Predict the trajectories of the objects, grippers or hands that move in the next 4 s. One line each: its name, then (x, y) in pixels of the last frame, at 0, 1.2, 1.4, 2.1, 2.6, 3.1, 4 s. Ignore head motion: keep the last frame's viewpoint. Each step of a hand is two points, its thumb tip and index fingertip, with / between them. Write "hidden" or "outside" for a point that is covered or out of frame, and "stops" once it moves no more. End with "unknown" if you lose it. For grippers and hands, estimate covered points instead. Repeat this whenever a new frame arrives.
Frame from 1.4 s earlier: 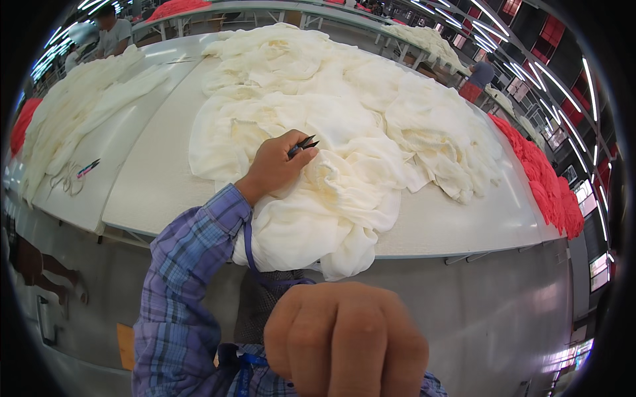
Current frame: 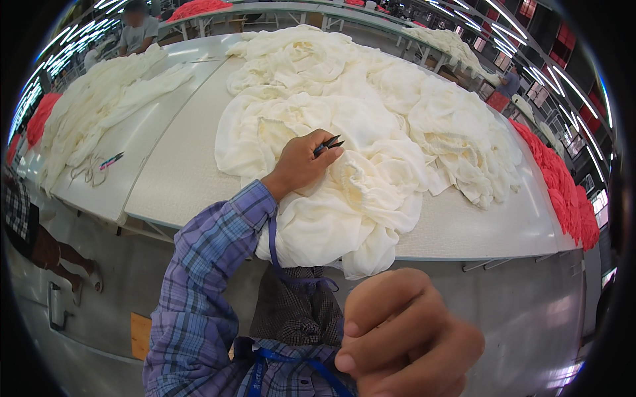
black thread snips: (327, 146) (327, 145) (324, 147) (324, 147) (323, 146) (316, 137) (301, 307)
left hand: (338, 153)/(332, 147) (339, 152)/(332, 145) (339, 152)/(331, 146) (337, 151)/(330, 146) (337, 151)/(330, 146) (329, 142)/(322, 140) (294, 295)/(317, 294)
right hand: outside outside outside outside outside outside (319, 303)/(314, 299)

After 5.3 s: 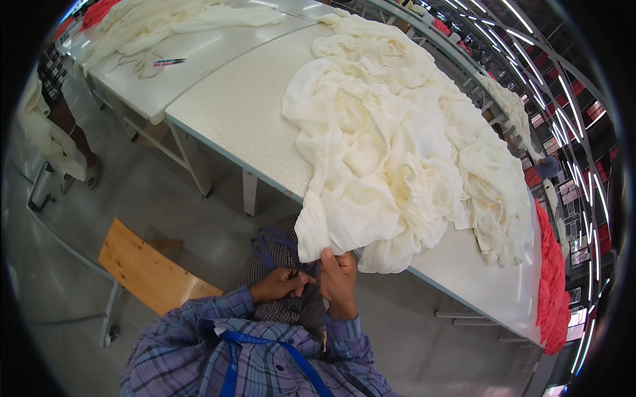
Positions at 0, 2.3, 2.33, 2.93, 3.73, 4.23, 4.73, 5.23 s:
black thread snips: (294, 275) (292, 277) (292, 276) (275, 267) (276, 244) (294, 272) (286, 251) (277, 226)
cream garment with elastic waistband: (366, 171) (372, 180) (372, 180) (372, 180) (367, 183) (365, 181) (360, 183) (359, 188)
left hand: (305, 277)/(313, 283) (303, 281)/(308, 283) (302, 281)/(307, 283) (292, 272)/(294, 265) (300, 244)/(302, 237) (317, 275)/(324, 266) (329, 307)/(337, 302) (303, 227)/(303, 217)
right hand: (327, 249)/(317, 239) (473, 254)/(475, 245) (473, 253)/(473, 243) (463, 249)/(461, 242) (443, 298)/(435, 289) (360, 279)/(352, 269) (340, 289)/(333, 269) (340, 295)/(340, 284)

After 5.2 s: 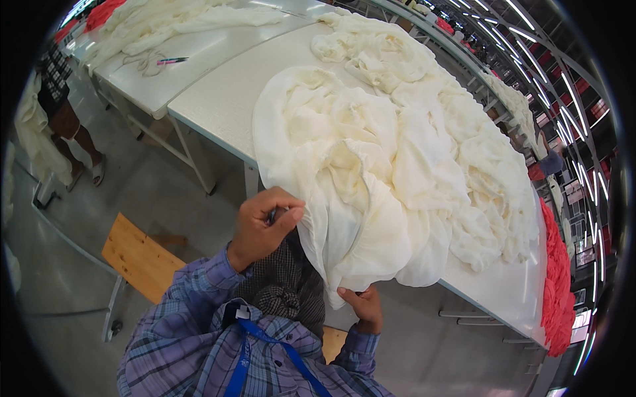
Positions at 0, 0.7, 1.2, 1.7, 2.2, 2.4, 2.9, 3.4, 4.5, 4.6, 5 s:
black thread snips: (272, 215) (300, 217) (319, 297) (289, 220) (309, 187) (212, 131) (187, 173) (228, 257) (217, 212) (213, 212) (204, 210)
cream garment with elastic waistband: (358, 181) (359, 183) (353, 188) (356, 205) (362, 217) (360, 226) (386, 253) (458, 346) (367, 177) (367, 178) (372, 183)
left hand: (299, 216)/(299, 206) (317, 220)/(319, 208) (325, 301)/(338, 294) (317, 228)/(327, 214) (322, 188)/(324, 178) (234, 122)/(238, 122) (210, 168)/(215, 161) (241, 281)/(247, 276) (237, 205)/(239, 199) (234, 207)/(236, 200) (221, 203)/(226, 197)
right hand: (339, 289)/(339, 277) (329, 286)/(331, 271) (355, 281)/(337, 256) (353, 287)/(365, 264) (377, 303)/(390, 278) (406, 310)/(413, 282) (441, 314)/(447, 285) (515, 255)/(534, 215) (301, 254)/(308, 241) (313, 250)/(310, 240) (368, 270)/(369, 256)

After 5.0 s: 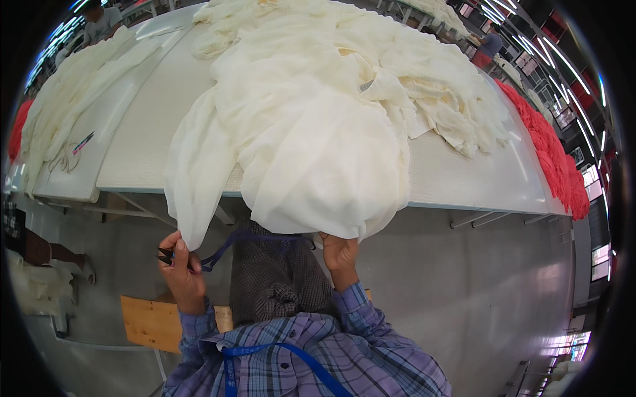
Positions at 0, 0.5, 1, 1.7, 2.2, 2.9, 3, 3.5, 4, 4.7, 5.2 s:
black thread snips: (167, 256) (171, 253) (172, 257) (137, 85) (236, 60) (264, 91) (244, 78) (219, 58) (209, 59) (201, 60) (207, 59)
cream garment with elastic waistband: (308, 144) (334, 148) (274, 102) (290, 90) (309, 95) (309, 100) (310, 97) (305, 91) stops
left hand: (177, 242)/(179, 234) (183, 240)/(185, 233) (185, 243)/(187, 236) (162, 73)/(163, 68) (243, 59)/(239, 55) (271, 94)/(264, 94) (266, 75)/(258, 82) (238, 53)/(239, 60) (225, 50)/(228, 62) (216, 51)/(221, 60) (223, 51)/(226, 63)
right hand: (350, 227)/(344, 212) (466, 222)/(455, 169) (323, 107)/(327, 85) (341, 70)/(339, 70) (381, 74)/(377, 74) (372, 78)/(372, 73) (372, 78)/(374, 71) (373, 83)/(378, 68) (384, 78)/(379, 88) (372, 84)/(375, 57) (387, 77)/(390, 63)

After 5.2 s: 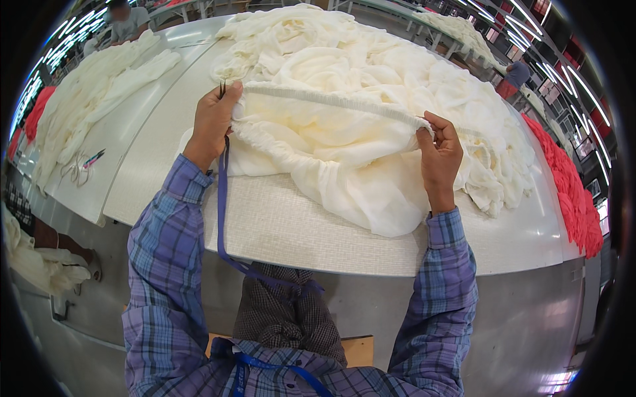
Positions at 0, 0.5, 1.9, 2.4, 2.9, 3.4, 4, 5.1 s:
black thread snips: (223, 91) (224, 92) (233, 102) (245, 104) (249, 105) (253, 106) (255, 110) (260, 114)
cream garment with elastic waistband: (333, 139) (341, 140) (332, 149) (329, 141) (327, 142) (328, 142) (334, 149) (338, 157)
left hand: (239, 83)/(243, 97) (244, 83)/(245, 97) (253, 98)/(251, 107) (260, 103)/(255, 111) (263, 102)/(258, 109) (266, 104)/(260, 109) (273, 107)/(262, 113) (274, 113)/(265, 115)
right hand: (420, 128)/(424, 112) (444, 126)/(448, 117) (410, 132)/(416, 116) (336, 202)/(334, 183) (344, 202)/(329, 195) (355, 185)/(348, 174) (335, 262)/(326, 229) (421, 150)/(431, 153)

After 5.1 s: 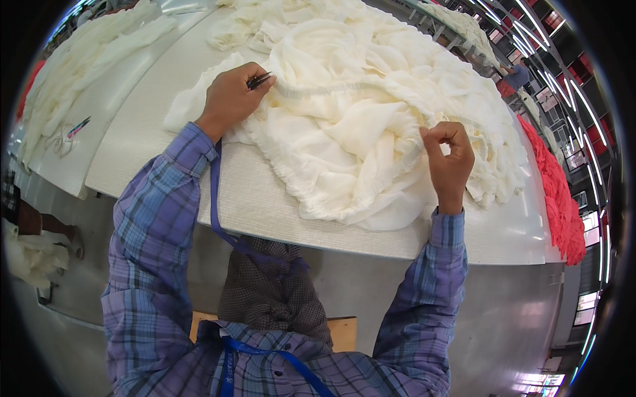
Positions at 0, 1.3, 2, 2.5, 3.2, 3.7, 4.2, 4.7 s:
right hand: (424, 131)/(434, 135) outside outside outside outside (408, 255)/(367, 257) (388, 230)/(373, 242) outside

